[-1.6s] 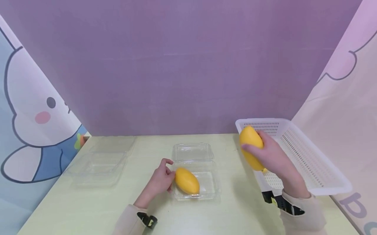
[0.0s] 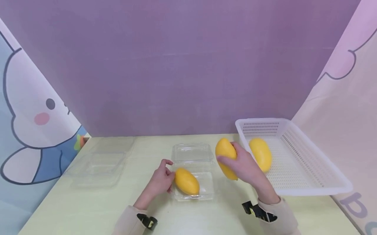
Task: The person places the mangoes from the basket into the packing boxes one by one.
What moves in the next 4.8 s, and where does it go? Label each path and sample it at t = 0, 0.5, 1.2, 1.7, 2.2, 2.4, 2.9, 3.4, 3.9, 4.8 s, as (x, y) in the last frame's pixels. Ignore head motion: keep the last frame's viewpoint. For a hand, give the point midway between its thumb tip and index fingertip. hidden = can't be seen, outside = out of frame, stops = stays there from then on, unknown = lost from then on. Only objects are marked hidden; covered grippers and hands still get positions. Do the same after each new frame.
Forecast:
yellow mango: (227, 159) (218, 161) (211, 163) (205, 168) (201, 174) (201, 175) (201, 174) (200, 174) (203, 176) (205, 179)
right hand: (220, 152) (212, 155) (205, 159) (198, 165) (194, 171) (194, 171) (199, 167) (197, 169) (197, 171) (205, 158)

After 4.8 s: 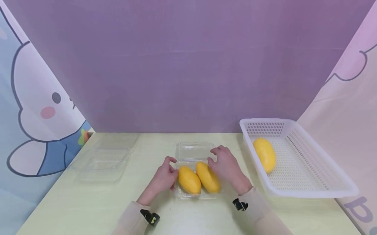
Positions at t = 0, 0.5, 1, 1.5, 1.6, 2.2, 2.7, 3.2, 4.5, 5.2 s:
right hand: (208, 156) (215, 155) (214, 157) (215, 157) (215, 156) (216, 151) (217, 148) (218, 146) (222, 139) (223, 144)

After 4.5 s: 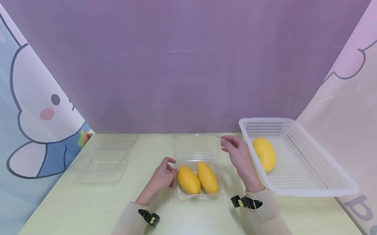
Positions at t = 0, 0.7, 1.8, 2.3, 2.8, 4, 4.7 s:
right hand: (221, 139) (223, 144) (222, 164) (221, 171) (219, 174) (222, 184) (223, 199)

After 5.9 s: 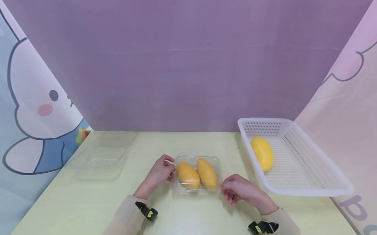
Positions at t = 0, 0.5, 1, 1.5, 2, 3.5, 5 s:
yellow mango: (207, 174) (207, 171) (208, 171) (209, 170) (210, 168) (215, 161) hidden
yellow mango: (188, 176) (189, 173) (189, 173) (191, 171) (192, 170) (198, 162) hidden
clear plastic clamshell box: (197, 174) (198, 172) (198, 172) (199, 170) (200, 168) (206, 162) hidden
left hand: (173, 166) (173, 163) (173, 173) (177, 172) (178, 171) (173, 170) (115, 147)
right hand: (221, 193) (221, 189) (221, 189) (221, 187) (223, 179) (198, 163) unknown

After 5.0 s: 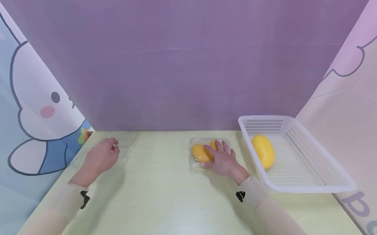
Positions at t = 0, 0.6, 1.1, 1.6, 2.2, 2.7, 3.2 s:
clear plastic clamshell box: (107, 156) (107, 156) (107, 156) (107, 156) (112, 156) (115, 157) (121, 158)
left hand: (117, 147) (94, 146) (79, 150) (79, 151) (83, 157) (86, 159) (92, 160)

